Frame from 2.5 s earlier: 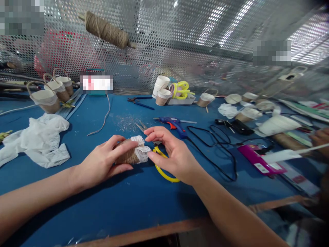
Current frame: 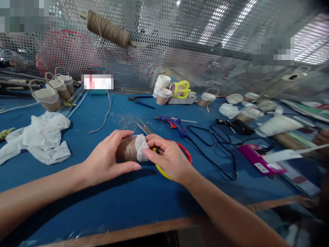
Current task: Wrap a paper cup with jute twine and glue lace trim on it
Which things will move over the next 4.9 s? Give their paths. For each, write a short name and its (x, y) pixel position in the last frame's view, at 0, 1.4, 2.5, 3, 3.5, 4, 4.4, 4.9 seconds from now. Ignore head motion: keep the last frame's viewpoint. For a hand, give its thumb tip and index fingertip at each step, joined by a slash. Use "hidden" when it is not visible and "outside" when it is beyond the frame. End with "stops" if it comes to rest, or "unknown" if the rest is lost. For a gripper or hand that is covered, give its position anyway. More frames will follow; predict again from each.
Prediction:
twine-wrapped paper cup with lace trim: (133, 149) (133, 158) (132, 150) (131, 148) (130, 150) stops
left hand: (139, 166)/(133, 135) (137, 150)/(132, 139) (136, 161)/(137, 161) (138, 157)/(134, 138) (138, 157)/(131, 142) (138, 150)/(131, 141) (135, 150)/(129, 140) (132, 153)/(133, 137)
right hand: (142, 150)/(147, 155) (141, 145)/(144, 156) (140, 144)/(141, 151) (138, 147)/(139, 152) (142, 151)/(141, 147) (141, 154)/(139, 153) (155, 137)/(154, 137) (177, 128)/(180, 128)

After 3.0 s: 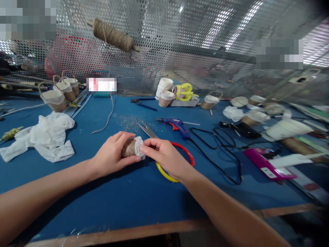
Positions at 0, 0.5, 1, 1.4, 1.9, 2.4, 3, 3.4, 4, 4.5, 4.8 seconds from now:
twine-wrapped paper cup with lace trim: (133, 148) (132, 150) (131, 148) (131, 147) (130, 149) (129, 148) (126, 142) stops
blue hot glue gun: (176, 124) (176, 124) (176, 124) (176, 124) (175, 124) (183, 111) (175, 139) (174, 139) (173, 139) (175, 138) (176, 137)
left hand: (139, 158)/(136, 138) (140, 158)/(133, 142) (139, 150)/(133, 142) (137, 150)/(131, 141) (133, 153)/(135, 138) (135, 154)/(135, 137) (133, 146)/(131, 132) (133, 145)/(131, 132) (132, 145)/(132, 132) (132, 148)/(133, 133) (132, 148)/(133, 134)
right hand: (140, 147)/(141, 152) (144, 151)/(143, 148) (142, 154)/(141, 153) (156, 138)/(155, 138) (179, 130)/(182, 130) (169, 125)/(172, 127) (164, 145)/(171, 153) (163, 145)/(163, 149) (162, 146)/(167, 152) (161, 147)/(166, 151) (161, 146)/(169, 153)

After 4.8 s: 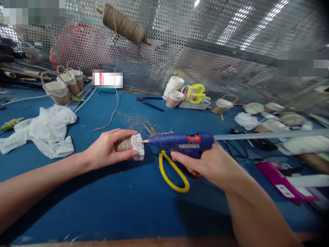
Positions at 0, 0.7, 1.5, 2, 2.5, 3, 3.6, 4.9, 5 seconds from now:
blue hot glue gun: (187, 143) (187, 145) (189, 147) (183, 148) (189, 146) (196, 144) (191, 119) (183, 129) (183, 129)
left hand: (136, 152)/(137, 135) (136, 152)/(137, 134) (136, 153)/(137, 133) (136, 154)/(137, 133) (135, 152)/(135, 132) (135, 151)/(135, 132) (135, 148)/(133, 132) (142, 164)/(140, 136) (142, 164)/(140, 137)
right hand: (169, 153)/(177, 161) (169, 156)/(177, 164) (171, 156)/(173, 161) (168, 155)/(168, 160) (171, 156)/(187, 170) (174, 154)/(183, 167) (181, 118)/(184, 130) (142, 156)/(141, 156) (141, 156)/(141, 156)

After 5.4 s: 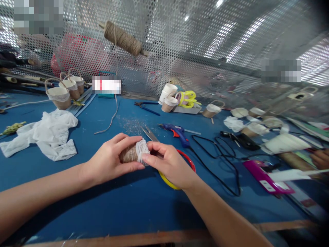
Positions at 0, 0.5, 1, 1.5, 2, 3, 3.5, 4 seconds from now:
left hand: (143, 165)/(142, 139) (141, 161)/(143, 140) (141, 160)/(142, 141) (143, 161)/(139, 139) (140, 151)/(139, 140) (133, 133)/(142, 145) (131, 131)/(139, 148) (123, 132)/(137, 148)
right hand: (141, 155)/(140, 157) (141, 158)/(139, 155) (144, 148)/(146, 151) (151, 158)/(137, 153) (159, 154)/(140, 148) (153, 161)/(141, 141) (151, 170)/(140, 139) (148, 168)/(142, 140)

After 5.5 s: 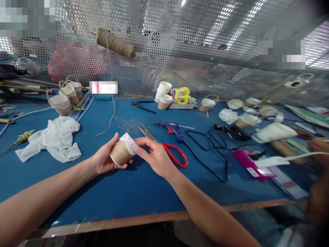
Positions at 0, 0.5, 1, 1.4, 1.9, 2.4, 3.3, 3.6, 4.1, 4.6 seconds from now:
twine-wrapped paper cup with lace trim: (123, 150) (129, 150) (130, 146) (136, 152) (137, 157) (138, 152) (131, 148) (129, 148) (126, 144) (126, 144)
blue hot glue gun: (172, 128) (172, 128) (172, 128) (172, 128) (172, 128) (172, 128) (168, 122) (167, 130) (164, 139) (163, 140)
left hand: (120, 134)/(134, 145) (139, 159)/(132, 142) (137, 159)/(133, 140) (140, 168)/(137, 145) (140, 176)/(140, 147) (143, 168)/(138, 142) (129, 154)/(135, 138) (129, 155)/(132, 140) (128, 152)/(129, 139) (129, 152)/(129, 139)
right hand: (135, 149)/(136, 146) (133, 152)/(137, 151) (142, 150)/(142, 144) (158, 133)/(148, 140) (144, 143)/(153, 153) (167, 126)/(165, 132) (158, 131)/(156, 134) (155, 137)/(155, 139) (157, 147)/(152, 146) (155, 148)/(150, 146)

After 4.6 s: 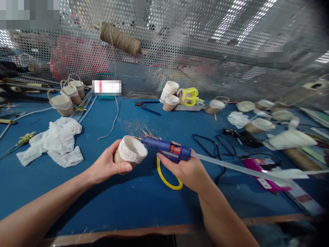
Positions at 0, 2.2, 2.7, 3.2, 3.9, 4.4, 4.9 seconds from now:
twine-wrapped paper cup with lace trim: (130, 154) (124, 145) (129, 151) (125, 153) (125, 153) stops
blue hot glue gun: (170, 150) (174, 149) (169, 138) (164, 140) (163, 141) (167, 141) (168, 144)
left hand: (134, 166)/(133, 146) (129, 157)/(124, 137) (122, 160)/(132, 141) (114, 164)/(134, 149) (120, 167)/(133, 148) (123, 166)/(131, 142) (130, 165)/(129, 143)
right hand: (161, 157)/(155, 154) (165, 154)/(162, 156) (163, 142)/(160, 148) (160, 146)/(155, 153) (157, 147)/(155, 157) (156, 148)/(156, 156) (157, 153)/(166, 162)

